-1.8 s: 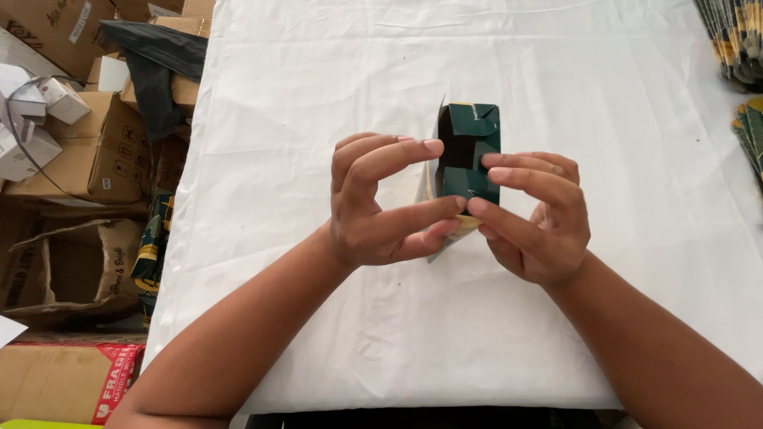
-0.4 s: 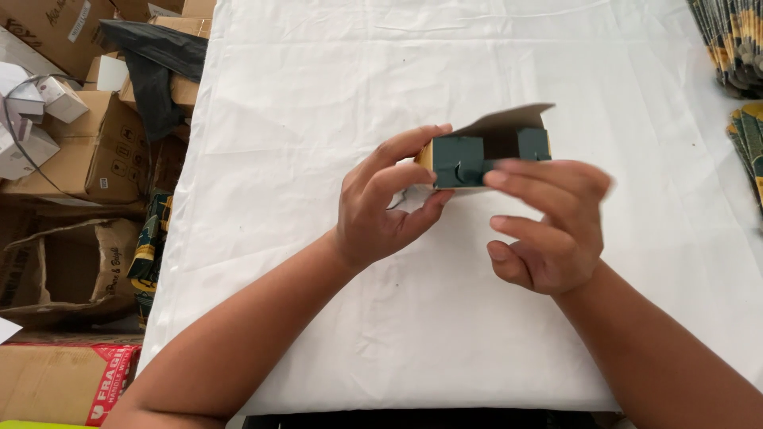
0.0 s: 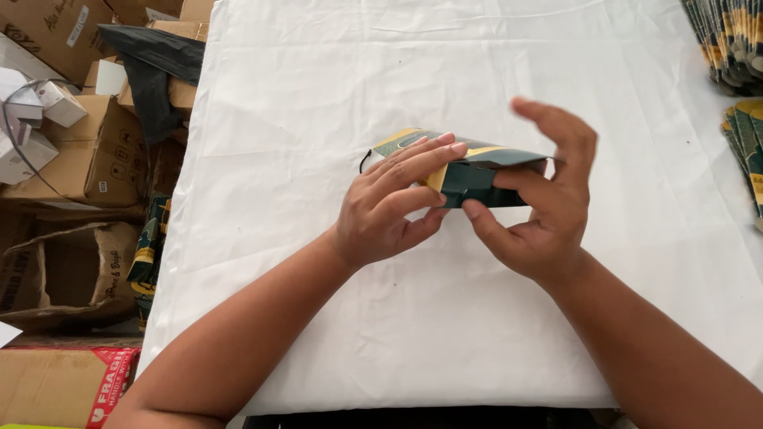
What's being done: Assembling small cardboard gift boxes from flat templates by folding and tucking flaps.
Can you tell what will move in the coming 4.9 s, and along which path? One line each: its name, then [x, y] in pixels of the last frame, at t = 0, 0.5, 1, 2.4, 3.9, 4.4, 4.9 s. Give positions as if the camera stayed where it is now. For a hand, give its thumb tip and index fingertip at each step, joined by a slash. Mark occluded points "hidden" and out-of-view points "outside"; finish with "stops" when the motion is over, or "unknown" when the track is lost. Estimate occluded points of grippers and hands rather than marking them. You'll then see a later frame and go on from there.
green and gold cardboard gift box with cord handle: [465, 170] [474, 175] [480, 177] [461, 167] [451, 170] [452, 171] [455, 148]
left hand: [445, 201]/[435, 200] [447, 194]/[453, 184] [451, 192]/[456, 183] [468, 197]/[472, 172] [458, 185]/[452, 194] [461, 183]/[446, 196] [433, 156]/[436, 115]
right hand: [470, 194]/[492, 184] [494, 171]/[492, 177] [485, 185]/[493, 196] [497, 168]/[493, 135] [488, 194]/[493, 171] [483, 194]/[487, 168] [502, 161]/[504, 139]

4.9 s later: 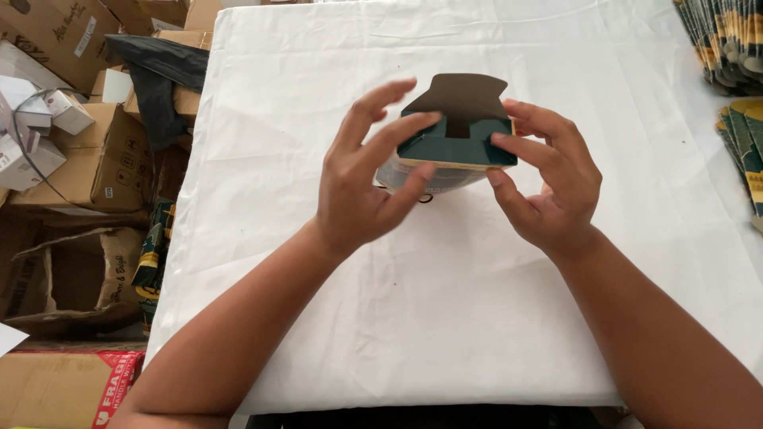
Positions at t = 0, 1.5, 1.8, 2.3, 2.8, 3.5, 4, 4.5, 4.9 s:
green and gold cardboard gift box with cord handle: [451, 149] [456, 187] [458, 200] [461, 194] [461, 191] [452, 183] [453, 166] [448, 170] [446, 171]
left hand: [430, 156]/[432, 117] [466, 248]/[456, 192] [459, 260]/[458, 217] [470, 240]/[483, 209] [468, 235]/[456, 200] [471, 224]/[454, 188] [423, 178]/[392, 128] [414, 172]/[378, 122] [413, 174]/[390, 127]
right hand: [497, 161]/[499, 139] [485, 219]/[517, 113] [486, 204]/[477, 132] [507, 178]/[495, 134] [484, 178]/[514, 150] [480, 232]/[505, 130] [496, 171]/[530, 87] [496, 162]/[543, 86] [495, 165]/[525, 100]

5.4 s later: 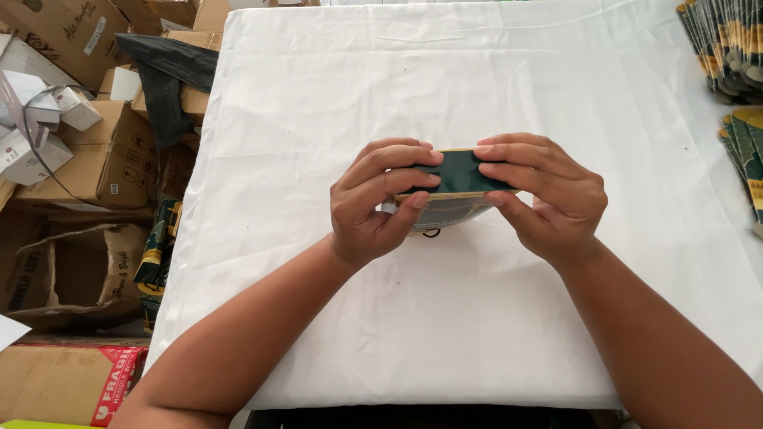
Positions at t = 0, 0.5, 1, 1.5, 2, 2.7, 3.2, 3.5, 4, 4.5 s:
green and gold cardboard gift box with cord handle: [453, 188] [439, 131] [465, 176] [443, 157] [446, 169] [450, 175] [441, 181] stops
left hand: [420, 188]/[433, 183] [361, 135]/[358, 131] [454, 199]/[430, 143] [464, 199]/[418, 142] [455, 205]/[425, 161] [451, 209]/[427, 147] [432, 177]/[433, 148] [423, 174]/[432, 145] [414, 165]/[431, 156] [414, 167]/[401, 158]
right hand: [488, 190]/[486, 171] [473, 177]/[509, 93] [484, 178]/[550, 89] [447, 212]/[466, 134] [523, 134]/[511, 133] [560, 141]/[551, 105] [489, 164]/[478, 146] [489, 163]/[475, 138] [486, 166]/[470, 149] [482, 168]/[466, 156]

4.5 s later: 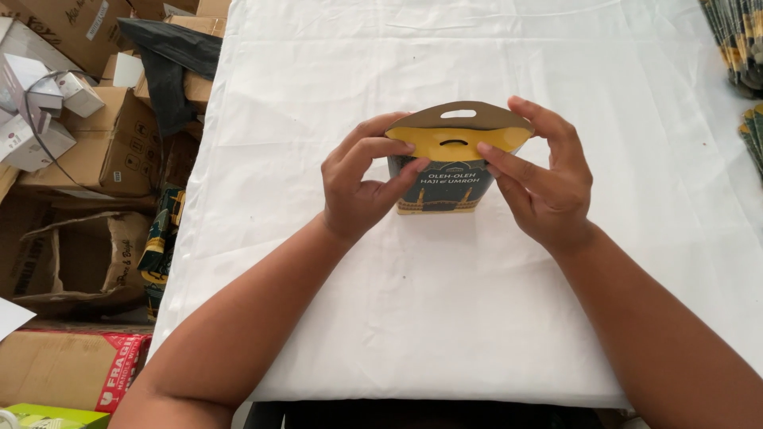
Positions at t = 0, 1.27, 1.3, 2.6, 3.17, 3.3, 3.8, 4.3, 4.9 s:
left hand: [424, 159]/[411, 149] [427, 161]/[395, 139] [426, 160]/[396, 137] [411, 164]/[422, 162] [439, 166]/[417, 175] [436, 161]/[416, 165] [413, 140]/[418, 143] [424, 141]/[421, 140] [411, 143]/[431, 124]
right hand: [495, 161]/[479, 148] [490, 163]/[530, 128] [489, 167]/[542, 115] [520, 153]/[525, 133] [499, 166]/[514, 168] [496, 162]/[516, 165] [502, 150]/[510, 143] [498, 152]/[497, 131] [523, 139]/[500, 130]

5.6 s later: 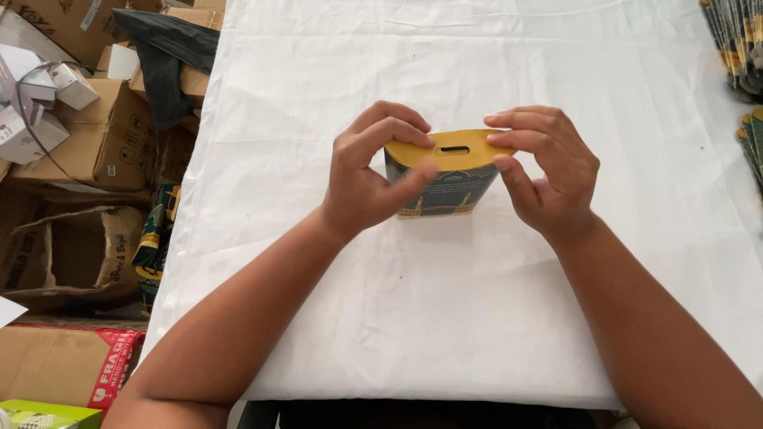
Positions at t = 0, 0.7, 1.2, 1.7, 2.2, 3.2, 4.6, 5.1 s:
green and gold cardboard gift box with cord handle: [446, 175] [443, 170] [437, 178] [454, 202] [449, 171] [483, 126] [80, 131] hidden
left hand: [436, 164]/[431, 146] [448, 160]/[428, 134] [449, 167]/[426, 137] [411, 147]/[426, 137] [401, 119]/[410, 97] [468, 183]/[447, 115] [54, 167]/[76, 166] [59, 208]/[67, 208]
right hand: [495, 157]/[490, 141] [500, 142]/[489, 139] [453, 140]/[465, 146] [466, 87]/[446, 60] [501, 89]/[524, 29] [461, 192]/[530, 125] [488, 177]/[488, 143] unknown

